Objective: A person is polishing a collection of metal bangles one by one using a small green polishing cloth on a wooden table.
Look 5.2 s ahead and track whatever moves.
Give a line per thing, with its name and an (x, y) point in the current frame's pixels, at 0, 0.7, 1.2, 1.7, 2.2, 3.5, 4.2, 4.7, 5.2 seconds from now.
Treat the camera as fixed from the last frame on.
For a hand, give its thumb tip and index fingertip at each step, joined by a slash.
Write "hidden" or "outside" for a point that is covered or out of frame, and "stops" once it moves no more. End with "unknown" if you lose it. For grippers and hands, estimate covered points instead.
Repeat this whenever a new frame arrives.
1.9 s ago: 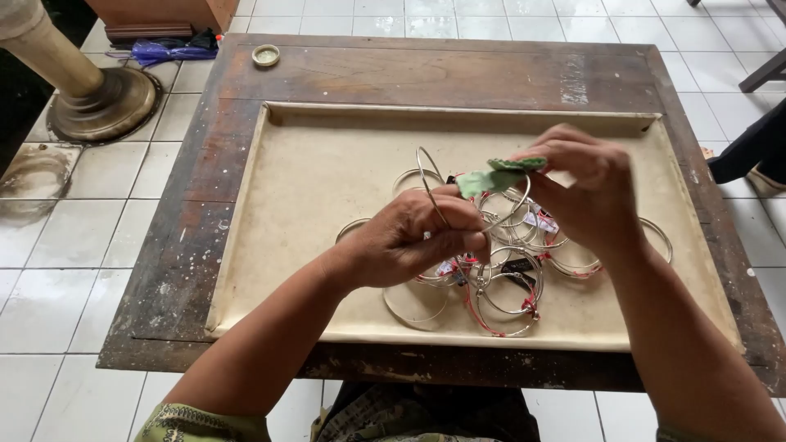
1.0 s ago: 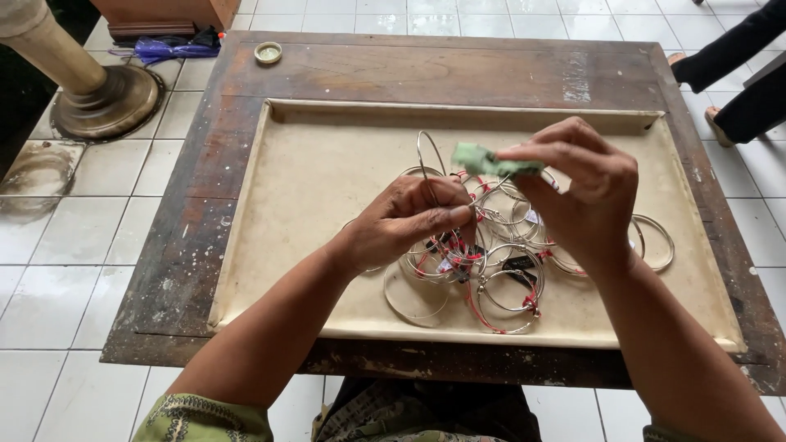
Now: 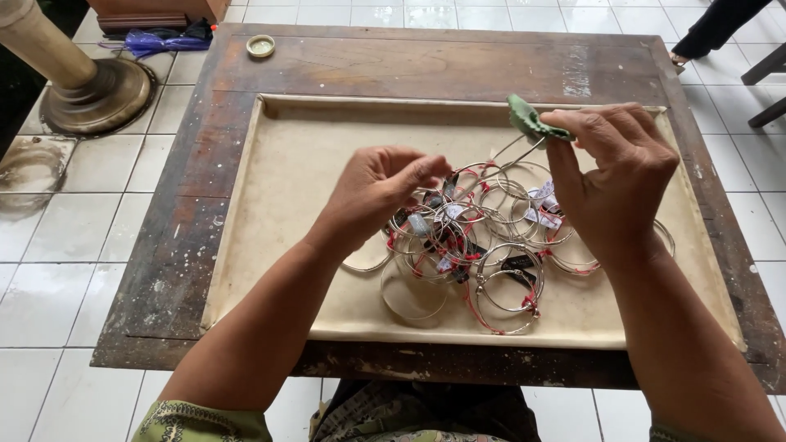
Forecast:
green polishing cloth: (532, 122) (480, 169) (508, 161) (466, 164) (483, 149) (495, 148) (477, 137) (476, 161) (484, 152)
pair of silver bangles tied with red string: (494, 166) (480, 190) (478, 179) (474, 194) (494, 168) (500, 167) (509, 166) (486, 191) (501, 164)
left hand: (440, 164)/(453, 170) (479, 201)/(486, 198) (471, 193)/(473, 196) (476, 201)/(468, 221) (464, 195)/(472, 202) (469, 187)/(467, 213) (485, 191)/(485, 218) (478, 185)/(486, 214) (467, 183)/(472, 211)
right hand: (550, 120)/(544, 116) (491, 167)/(492, 154) (503, 164)/(516, 134) (479, 188)/(474, 174) (516, 154)/(509, 146) (516, 139)/(515, 127) (491, 143)/(492, 132) (495, 165)/(490, 162) (502, 155)/(500, 143)

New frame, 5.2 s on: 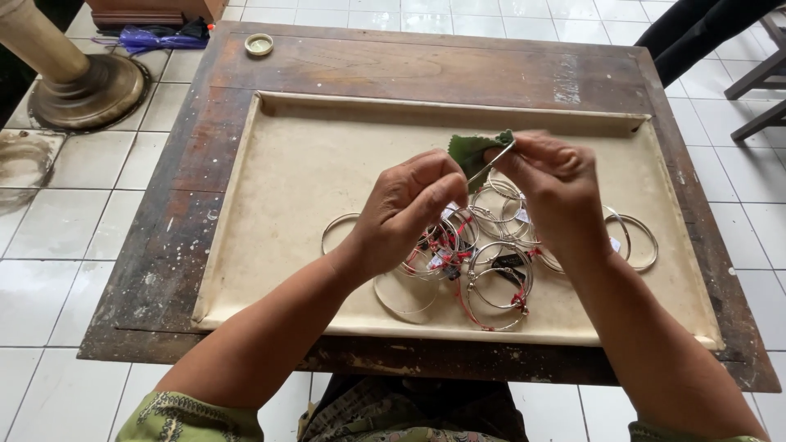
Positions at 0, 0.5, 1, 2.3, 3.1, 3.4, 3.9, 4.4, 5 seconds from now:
green polishing cloth: (475, 152) (489, 150) (452, 163) (478, 149) (461, 149) (490, 143) (486, 151) (488, 154) (469, 147)
pair of silver bangles tied with red string: (491, 163) (488, 170) (498, 173) (492, 171) (499, 162) (487, 164) (493, 167) (478, 184) (499, 162)
left hand: (458, 179)/(463, 207) (465, 191)/(471, 201) (466, 201)/(480, 213) (471, 196)/(465, 220) (462, 192)/(464, 222) (460, 186)/(448, 206) (451, 189)/(457, 213) (475, 200)/(473, 226) (457, 185)/(470, 215)
right hand: (492, 155)/(490, 144) (507, 143)/(510, 126) (465, 189)/(459, 190) (501, 137)/(494, 131) (466, 157)/(464, 153) (510, 140)/(507, 126) (504, 148)/(496, 131) (503, 142)/(508, 133) (483, 153)/(477, 147)

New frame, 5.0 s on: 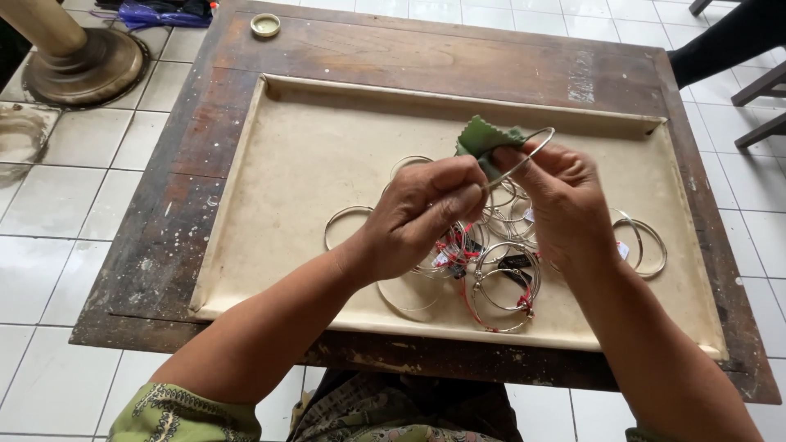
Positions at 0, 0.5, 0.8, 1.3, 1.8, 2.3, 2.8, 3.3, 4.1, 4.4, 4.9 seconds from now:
green polishing cloth: (485, 142) (481, 157) (506, 149) (491, 143) (480, 178) (506, 205) (481, 181) (491, 152) (472, 168) (470, 178) (480, 201)
pair of silver bangles tied with red string: (518, 160) (484, 185) (509, 165) (504, 157) (469, 143) (454, 138) (449, 129) (460, 153) (444, 154) (460, 151) (453, 173)
left hand: (477, 183)/(487, 214) (485, 182)/(473, 208) (480, 183)/(471, 217) (478, 174)/(486, 211) (427, 139)/(443, 167) (395, 108)/(404, 149) (397, 109)/(433, 114) (440, 143)/(470, 149) (443, 144)/(474, 132) (464, 162)/(483, 131) (474, 179)/(480, 153)
right hand: (500, 149)/(493, 143) (488, 153)/(495, 152) (521, 142)/(520, 123) (499, 141)/(499, 131) (482, 183)/(464, 170) (509, 183)/(488, 192) (494, 175)/(476, 173) (500, 149)/(484, 145) (493, 167)/(478, 158) (473, 177)/(460, 165) (476, 223)/(463, 205)

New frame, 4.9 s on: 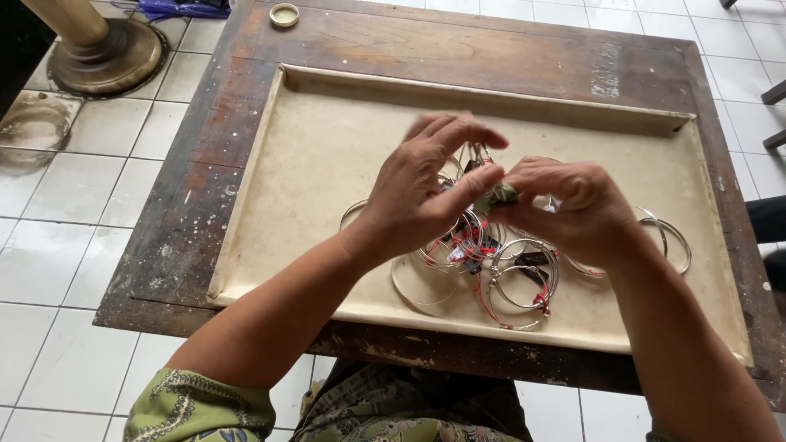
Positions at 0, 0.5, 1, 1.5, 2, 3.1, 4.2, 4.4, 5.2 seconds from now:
green polishing cloth: (500, 195) (538, 137) (583, 116) (527, 148) (502, 168) (509, 163) (502, 168) (509, 158) (495, 165)
pair of silver bangles tied with red string: (474, 166) (515, 181) (507, 161) (503, 166) (500, 180) (515, 186) (504, 188) (520, 170) (498, 180)
left hand: (496, 172)/(503, 146) (488, 168)/(497, 177) (479, 158)/(487, 159) (490, 173)/(496, 170) (506, 197)/(502, 204) (508, 207)/(506, 212) (501, 190)/(502, 201) (505, 198)/(508, 202) (497, 181)/(494, 199)
right hand: (495, 217)/(482, 199) (564, 131)/(547, 117) (613, 110)/(610, 90) (556, 145)/(555, 120) (503, 172)/(504, 160) (527, 150)/(516, 152) (509, 166)/(503, 172) (509, 157)/(515, 151) (499, 166)/(492, 172)

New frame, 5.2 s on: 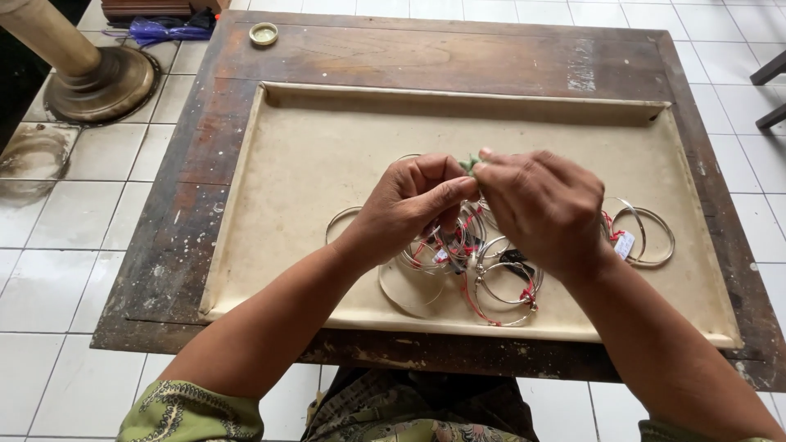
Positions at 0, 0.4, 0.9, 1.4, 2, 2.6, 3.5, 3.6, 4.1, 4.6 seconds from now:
green polishing cloth: (469, 166) (481, 155) (505, 155) (493, 181) (540, 136) (491, 154) (481, 158) (484, 158) (492, 151) (478, 162)
pair of silver bangles tied with red string: (473, 180) (490, 161) (480, 153) (475, 181) (472, 161) (460, 146) (462, 162) (465, 162) (471, 161) (487, 176)
left hand: (472, 182)/(471, 199) (473, 183)/(481, 190) (455, 165)/(468, 158) (462, 184)/(463, 176) (447, 167)/(444, 167) (462, 173)/(445, 176) (478, 198)/(469, 185) (476, 199)/(465, 181) (479, 200)/(480, 190) (490, 223)/(493, 216)
right hand: (474, 167)/(467, 174) (489, 156)/(494, 151) (518, 149)/(505, 134) (488, 184)/(484, 165) (550, 127)/(530, 111) (509, 154)/(517, 126) (492, 158)/(478, 163) (484, 175)/(475, 181) (507, 143)/(490, 144) (477, 165)/(474, 154)

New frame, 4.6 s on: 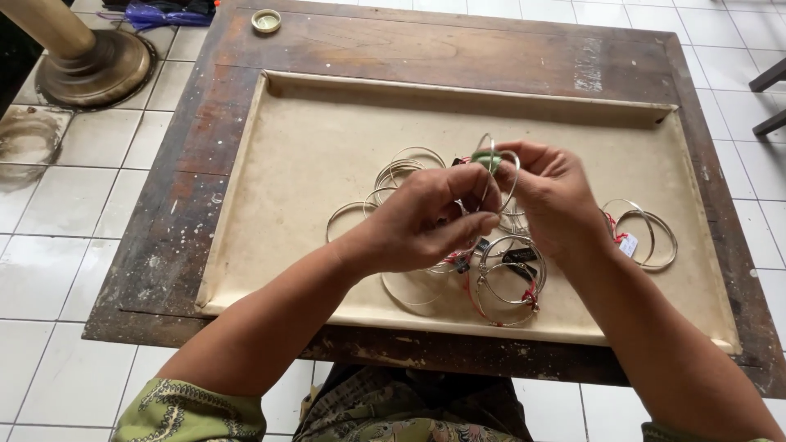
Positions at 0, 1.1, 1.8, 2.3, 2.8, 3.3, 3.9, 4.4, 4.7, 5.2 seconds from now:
green polishing cloth: (486, 161) (532, 130) (512, 154) (522, 121) (505, 147) (498, 139) (480, 149) (494, 141) (494, 141) (478, 155)
pair of silver bangles tied with red string: (496, 176) (466, 164) (464, 166) (478, 165) (482, 162) (498, 166) (505, 175) (498, 170) (498, 162) (484, 173)
left hand: (498, 224)/(501, 216) (439, 177)/(432, 203) (440, 151)/(447, 174) (454, 159)/(466, 176) (465, 177)/(471, 191) (483, 193)/(491, 200) (494, 216)/(503, 218) (483, 186)/(495, 191) (486, 186)/(495, 192) (479, 180)/(484, 188)
right hand: (485, 164)/(482, 153) (541, 135)/(540, 122) (514, 166)/(507, 154) (538, 139)/(530, 114) (497, 169)/(499, 129) (504, 143)/(498, 128) (482, 153)/(474, 156) (511, 147)/(492, 139) (500, 142)/(496, 131) (496, 160)/(484, 154)

